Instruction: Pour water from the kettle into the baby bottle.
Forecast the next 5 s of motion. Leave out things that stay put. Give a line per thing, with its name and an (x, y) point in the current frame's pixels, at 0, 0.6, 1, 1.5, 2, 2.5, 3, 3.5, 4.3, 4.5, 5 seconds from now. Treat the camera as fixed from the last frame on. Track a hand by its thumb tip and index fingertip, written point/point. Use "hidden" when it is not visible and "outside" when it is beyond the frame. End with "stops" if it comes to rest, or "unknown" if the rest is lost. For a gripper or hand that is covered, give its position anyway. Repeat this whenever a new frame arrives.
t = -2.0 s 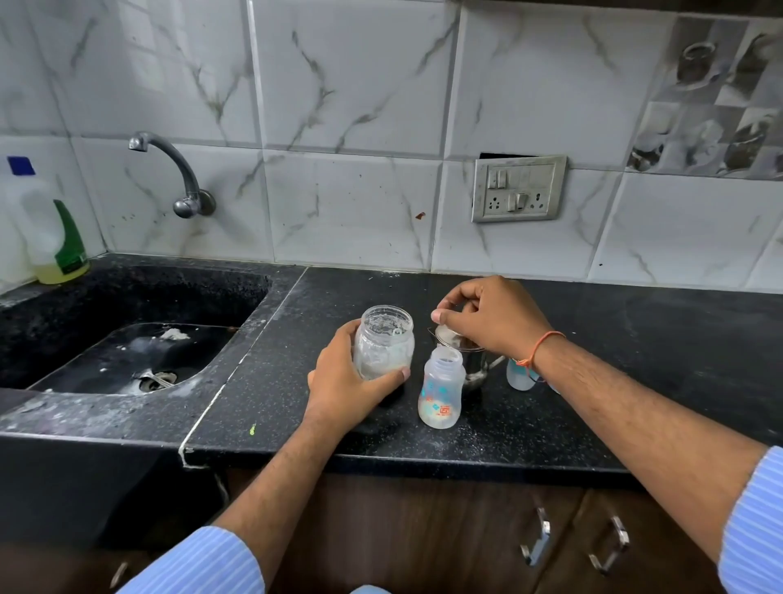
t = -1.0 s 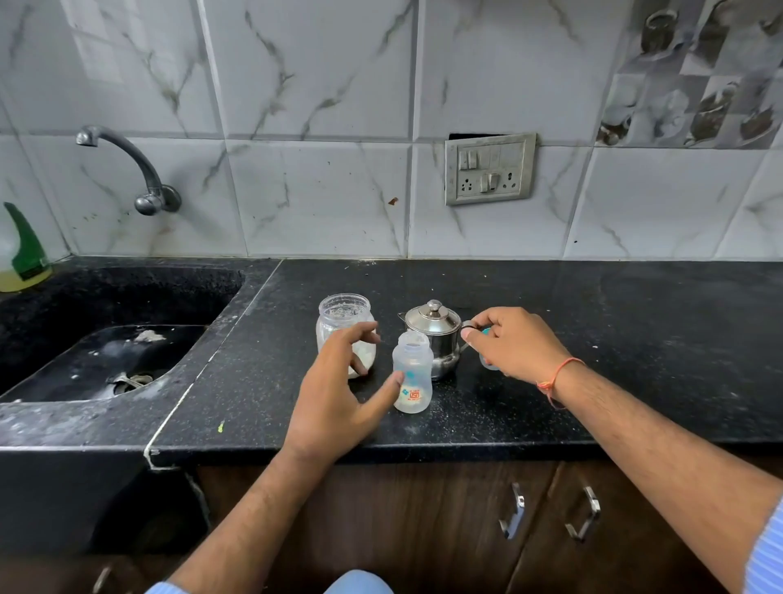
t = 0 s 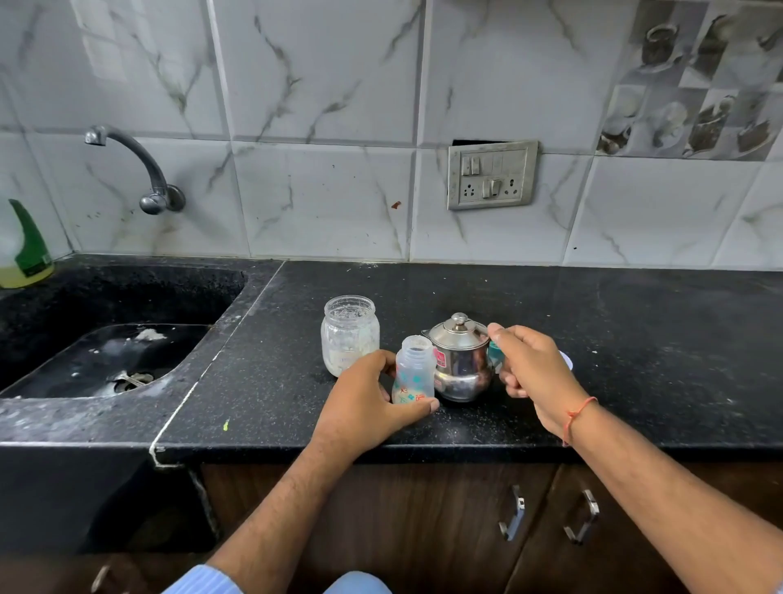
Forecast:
small steel kettle with lid: (460, 359) (499, 342) (480, 328) (476, 336) (474, 332) stops
left hand: (436, 404)/(405, 372) (445, 404)/(410, 390) (444, 406)/(412, 387) stops
right hand: (490, 326)/(491, 347) (522, 279)/(538, 321) (492, 270)/(511, 304) (481, 278)/(506, 305) (477, 277)/(499, 303) (473, 272)/(506, 298) stops

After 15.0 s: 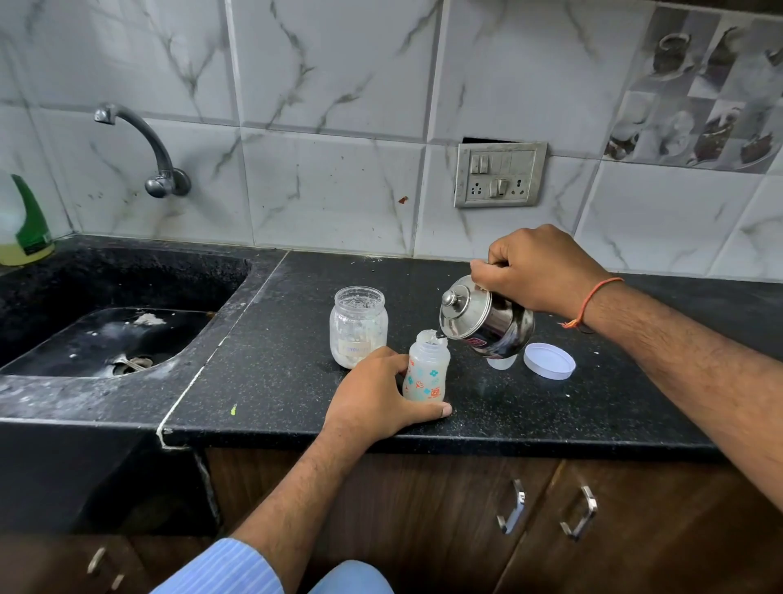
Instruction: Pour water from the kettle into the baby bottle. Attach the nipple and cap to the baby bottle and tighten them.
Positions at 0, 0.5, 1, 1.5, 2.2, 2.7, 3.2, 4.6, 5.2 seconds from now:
small steel kettle with lid: (486, 317) (486, 318) (486, 318) (487, 321) (490, 347) (485, 366) (471, 357) (441, 331) (437, 326)
right hand: (474, 264)/(508, 285) (474, 264)/(509, 288) (475, 264)/(511, 287) (481, 266)/(514, 291) (511, 293)/(524, 327) (520, 325)/(509, 350) (511, 320)/(496, 337) (441, 353)/(455, 302) (461, 358)/(474, 316)

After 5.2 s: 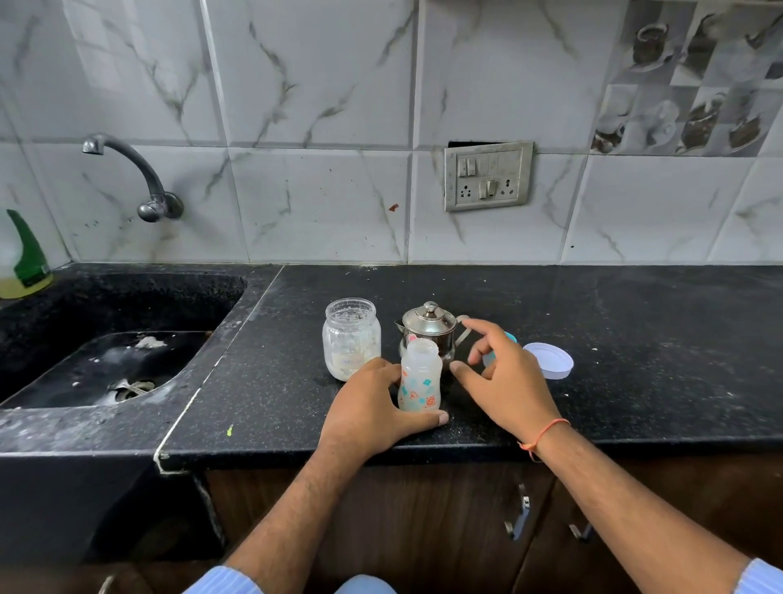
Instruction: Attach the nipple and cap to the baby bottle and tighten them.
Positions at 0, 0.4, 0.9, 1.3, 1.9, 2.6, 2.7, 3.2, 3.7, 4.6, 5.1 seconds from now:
bottle nipple with teal screw ring: (504, 340) (504, 340) (502, 340) (503, 336) (488, 336) (425, 344) stops
right hand: (456, 364)/(466, 320) (494, 356)/(525, 323) (495, 343)/(512, 329) (495, 345)/(508, 325) (474, 359)/(490, 321) (417, 364)/(420, 327) (418, 362)/(415, 327) (415, 361)/(411, 332) (428, 359)/(411, 327) (418, 367)/(413, 332) (413, 377)/(425, 323)

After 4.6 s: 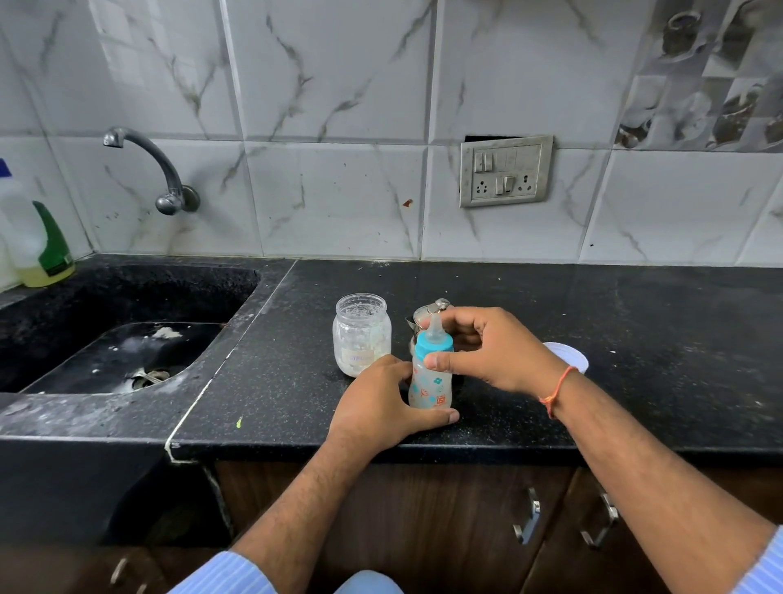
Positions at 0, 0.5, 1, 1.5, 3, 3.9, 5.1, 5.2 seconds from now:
left hand: (455, 411)/(423, 375) (455, 411)/(428, 373) (456, 413)/(430, 376) (444, 398)/(432, 381) (453, 403)/(427, 368) (458, 411)/(434, 369) (457, 400)/(418, 375) (458, 397)/(418, 374)
right hand: (428, 365)/(424, 330) (423, 375)/(437, 321) (426, 376)/(447, 338) (437, 361)/(441, 329) (434, 354)/(437, 327) (436, 356)/(433, 331) (431, 352)/(429, 326) (434, 352)/(432, 324)

